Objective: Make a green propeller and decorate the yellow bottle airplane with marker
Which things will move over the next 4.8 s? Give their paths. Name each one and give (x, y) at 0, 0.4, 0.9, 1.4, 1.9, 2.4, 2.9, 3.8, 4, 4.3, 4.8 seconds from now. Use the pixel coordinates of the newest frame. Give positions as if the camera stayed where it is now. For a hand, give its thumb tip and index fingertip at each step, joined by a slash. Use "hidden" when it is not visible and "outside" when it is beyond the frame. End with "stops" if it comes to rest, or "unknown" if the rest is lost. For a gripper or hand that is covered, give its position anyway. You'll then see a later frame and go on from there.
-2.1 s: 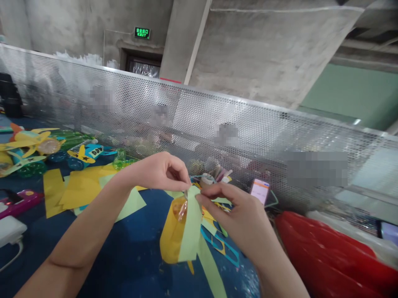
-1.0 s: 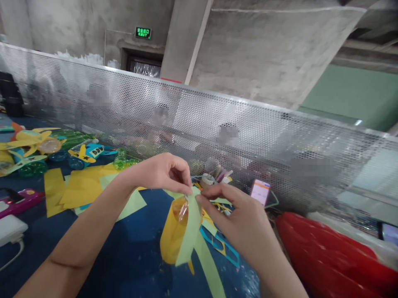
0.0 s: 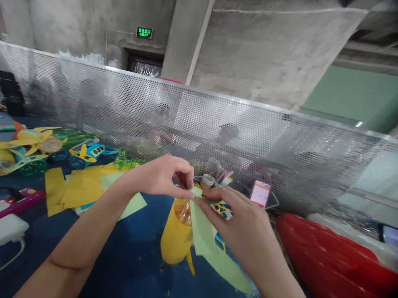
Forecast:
long light green paper strip: (203, 230) (196, 224) stops
left hand: (196, 199)/(189, 192) (191, 198)/(187, 191) (191, 198)/(187, 190) (185, 188)/(187, 187) (187, 191)/(187, 189) (188, 192)/(187, 189) (189, 195)/(187, 189) (194, 196)/(188, 191) (195, 197)/(188, 191) (186, 192)/(188, 189) (187, 190)/(189, 188)

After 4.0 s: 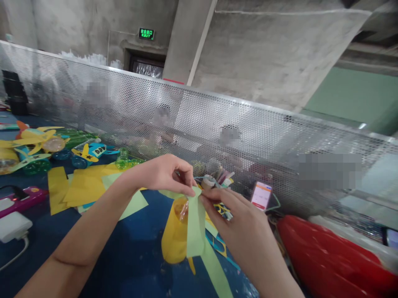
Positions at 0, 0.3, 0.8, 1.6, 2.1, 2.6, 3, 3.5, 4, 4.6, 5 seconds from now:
yellow bottle airplane: (175, 232) (175, 232) (175, 232) (175, 232) (177, 231) (184, 230) (183, 227) (179, 221) (181, 172) (178, 187) (193, 202)
long light green paper strip: (197, 225) (196, 224) (195, 224) (195, 225) (196, 223) (207, 210) (208, 199) (222, 183) (221, 175) (205, 284) (209, 279)
left hand: (196, 197)/(189, 191) (188, 192)/(190, 189) (189, 190)/(191, 188) (187, 188)/(191, 188) (186, 189)/(192, 188) (198, 201)/(212, 186) (196, 202)/(211, 178) (188, 195)/(205, 173) (180, 164)/(178, 157) (176, 208)/(175, 199) (193, 295)/(202, 263)
right hand: (208, 195)/(202, 201) (208, 195)/(203, 201) (208, 196)/(203, 202) (207, 196)/(204, 202) (207, 195)/(202, 201) (190, 205)/(200, 188) (207, 196)/(203, 187) (235, 182)/(229, 183) (221, 186)/(225, 185) (197, 245)/(199, 251) (238, 241)/(241, 244)

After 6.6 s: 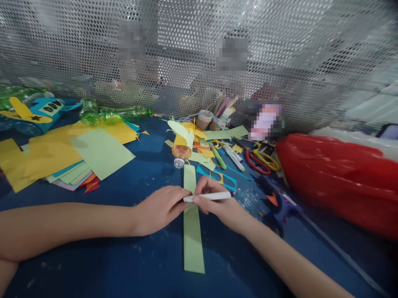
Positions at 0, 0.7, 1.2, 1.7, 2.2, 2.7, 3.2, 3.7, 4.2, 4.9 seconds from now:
white marker with black ends: (209, 197) (208, 203) (208, 201) (229, 181) (216, 190) (214, 192) (211, 193) (210, 194) (215, 192) (214, 189)
left hand: (189, 203)/(190, 204) (187, 204)/(181, 211) (190, 203)/(186, 210) (189, 250)/(199, 216) (190, 254)/(200, 216) stops
right hand: (191, 199)/(199, 197) (186, 204)/(195, 202) (189, 201)/(195, 200) (218, 170)/(219, 181) (201, 180)/(214, 190) (198, 182)/(212, 193) (195, 187)/(207, 195) (195, 189)/(207, 197) (200, 186)/(213, 193) (198, 181)/(212, 190)

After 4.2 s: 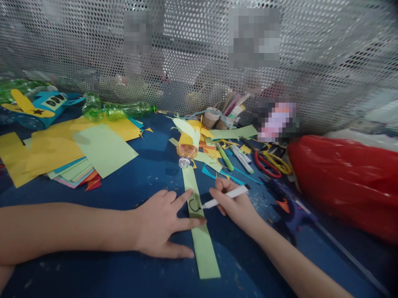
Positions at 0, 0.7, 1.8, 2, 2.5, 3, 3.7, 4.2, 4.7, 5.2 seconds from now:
long light green paper strip: (198, 223) (198, 223) (197, 221) (200, 230) stops
white marker with black ends: (225, 197) (224, 194) (222, 196) (220, 202) (228, 193) (221, 199) (218, 201) (217, 199) (218, 195) (218, 191)
left hand: (193, 259)/(205, 219) (194, 260)/(205, 220) (187, 285)/(211, 222) (188, 284)/(205, 214) (186, 297)/(215, 238) (190, 286)/(210, 232) (189, 284)/(210, 231) (190, 281)/(211, 233) (192, 279)/(211, 233) (193, 279)/(210, 232)
right hand: (206, 188)/(221, 197) (205, 183)/(220, 194) (207, 183)/(208, 180) (204, 189)/(204, 186) (215, 180)/(220, 190) (207, 187)/(221, 198) (203, 190)/(217, 199) (201, 189)/(215, 197) (203, 186)/(214, 194) (205, 182)/(215, 189)

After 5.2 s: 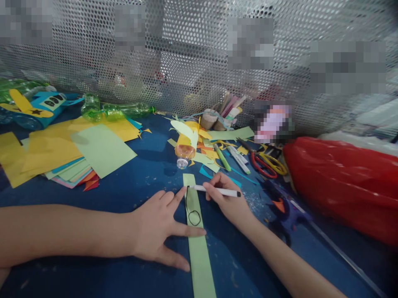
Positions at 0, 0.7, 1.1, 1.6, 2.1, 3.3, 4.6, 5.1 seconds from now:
long light green paper strip: (197, 232) (197, 232) (197, 232) (197, 232) (197, 232) (197, 232) (204, 235) (188, 236)
white marker with black ends: (215, 190) (219, 189) (223, 192) (223, 195) (222, 198) (214, 201) (229, 186) (229, 186)
left hand: (190, 278)/(207, 232) (190, 276)/(206, 231) (189, 277)/(208, 231) (189, 278)/(207, 232) (188, 276)/(207, 231) (188, 278)/(206, 231) outside/(204, 260) outside/(199, 248)
right hand: (203, 181)/(212, 189) (207, 178)/(218, 188) (211, 180)/(221, 189) (209, 185)/(222, 193) (209, 188)/(221, 195) (200, 193)/(212, 199) (219, 173)/(228, 185) (219, 172)/(227, 185)

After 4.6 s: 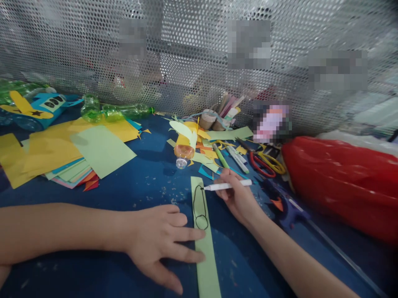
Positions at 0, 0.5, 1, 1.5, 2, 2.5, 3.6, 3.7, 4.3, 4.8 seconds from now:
long light green paper strip: (203, 234) (187, 234) (198, 233) (174, 242) (195, 233) (198, 226) (198, 230) stops
white marker with black ends: (228, 185) (228, 186) (228, 185) (230, 183) (230, 185) (220, 193) (216, 197) (216, 197) (215, 195) (214, 193)
left hand: outside/(203, 258) outside/(198, 247) outside/(197, 240) (186, 264)/(188, 234) (181, 259)/(196, 221) (181, 259)/(193, 220) (180, 257)/(187, 220) (180, 258)/(187, 220) (180, 258)/(190, 220) (180, 257)/(191, 220)
right hand: (218, 172)/(226, 184) (218, 172)/(226, 184) (219, 171)/(226, 184) (221, 170)/(227, 181) (224, 168)/(221, 180) (205, 181)/(216, 191) (199, 189)/(214, 196) (199, 189)/(213, 196) (198, 187)/(211, 194) (198, 186)/(206, 192)

